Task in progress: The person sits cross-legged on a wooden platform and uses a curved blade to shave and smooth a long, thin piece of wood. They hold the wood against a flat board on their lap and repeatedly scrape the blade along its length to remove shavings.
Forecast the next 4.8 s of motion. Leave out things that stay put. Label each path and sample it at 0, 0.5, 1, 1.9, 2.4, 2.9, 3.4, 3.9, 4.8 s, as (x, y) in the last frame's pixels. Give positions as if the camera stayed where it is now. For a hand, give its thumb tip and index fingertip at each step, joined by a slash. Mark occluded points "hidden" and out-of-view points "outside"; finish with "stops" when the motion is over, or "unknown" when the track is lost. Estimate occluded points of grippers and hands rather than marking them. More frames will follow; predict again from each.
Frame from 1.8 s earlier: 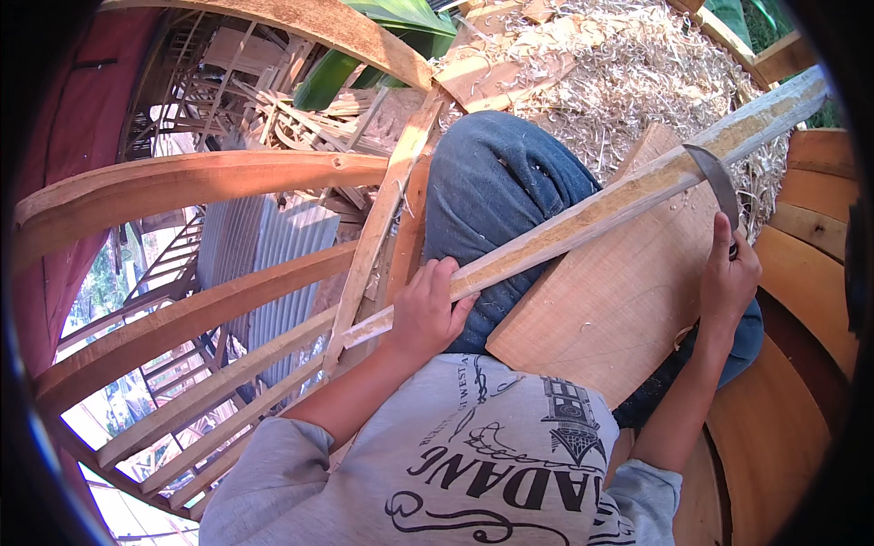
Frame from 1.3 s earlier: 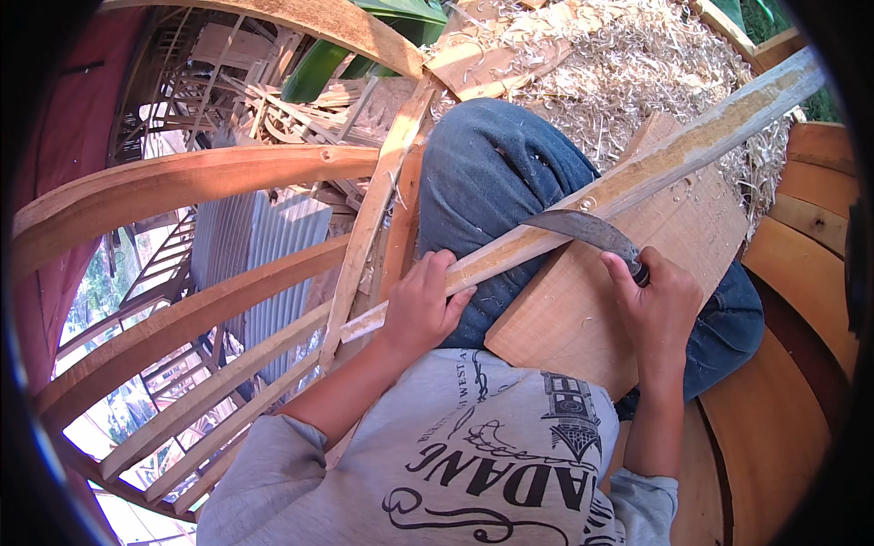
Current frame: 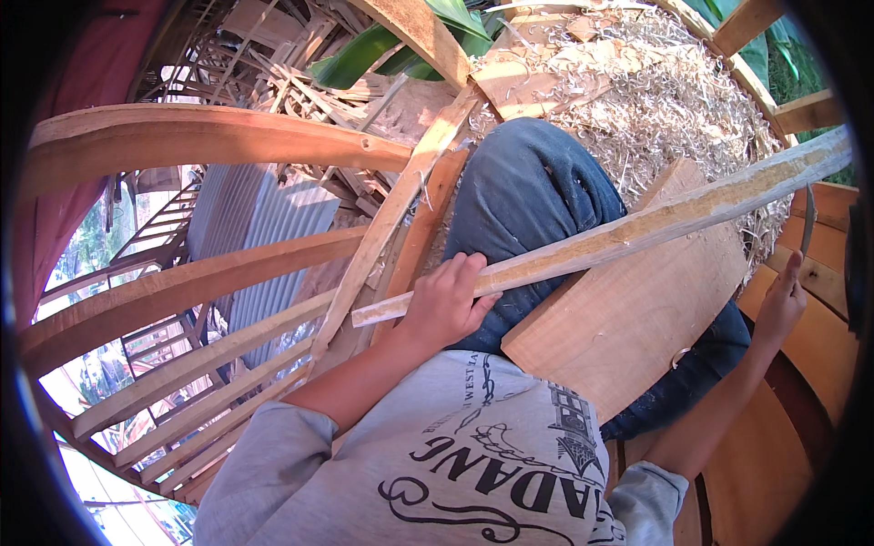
long thin wooden strip: (612, 239) (618, 226) (613, 226) (620, 229) (613, 231) (614, 239) (603, 233) (615, 234) (602, 219)
curved blade knife: (808, 218) (749, 201) (662, 238) (738, 214) (670, 238) (761, 228) (784, 208) (692, 218) (794, 162)
right hand: (780, 249)/(766, 288) (753, 222)/(750, 252) (674, 261)/(689, 281) (735, 232)/(741, 260) (664, 261)/(685, 289) (742, 253)/(738, 293) (765, 239)/(758, 280) (705, 242)/(720, 270) (775, 190)/(768, 237)

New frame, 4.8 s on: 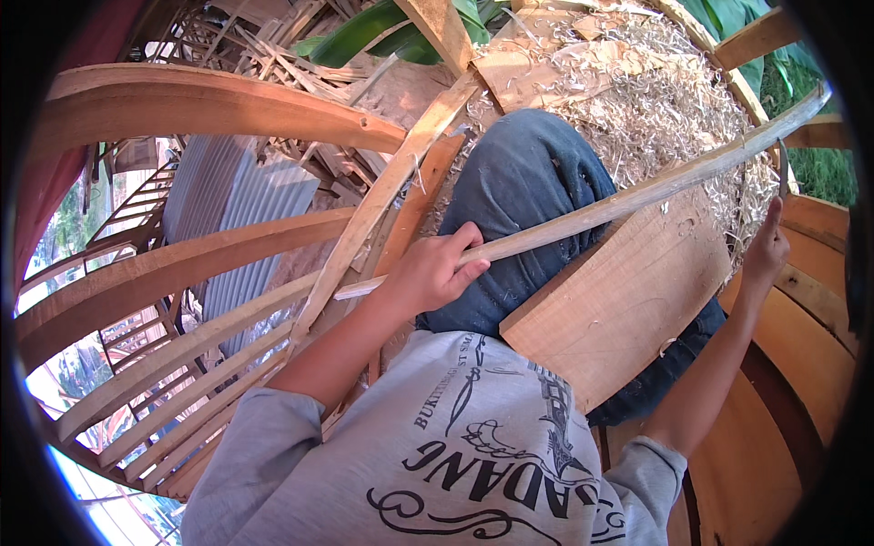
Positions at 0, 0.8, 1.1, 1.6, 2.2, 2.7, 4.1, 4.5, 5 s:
curved blade knife: (782, 173) (661, 216) (629, 237) (706, 203) (655, 224) (702, 205) (656, 221) (710, 212) (677, 213)
right hand: (762, 197)/(752, 240) (671, 242)/(684, 267) (654, 246)/(672, 269) (689, 232)/(686, 262) (680, 241)/(673, 267) (680, 236)/(680, 254) (662, 249)/(670, 260) (693, 242)/(687, 266) (679, 238)/(686, 258)

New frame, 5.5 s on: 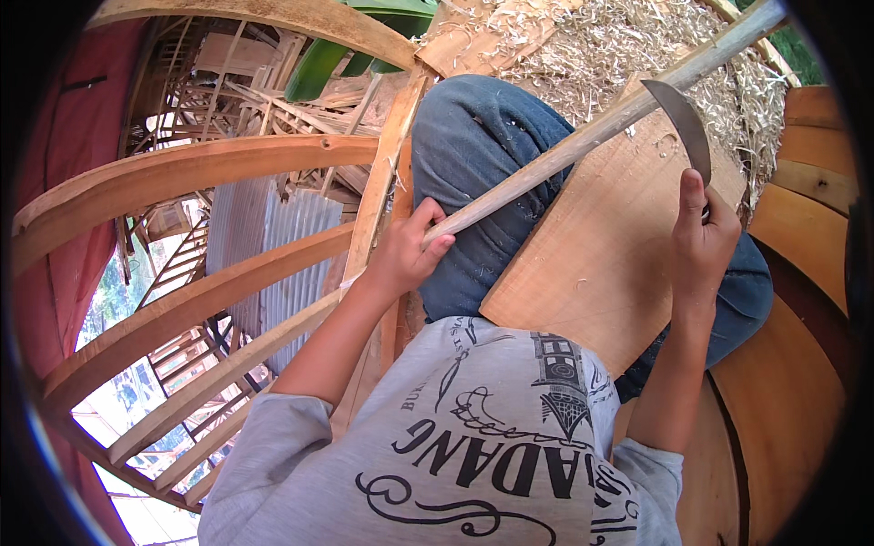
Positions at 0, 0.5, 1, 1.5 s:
curved blade knife: (690, 130) (671, 114) (777, 115) (610, 144)
right hand: (682, 170)/(686, 207) (668, 149)/(695, 169) (765, 143)/(754, 194) (613, 170)/(651, 190)

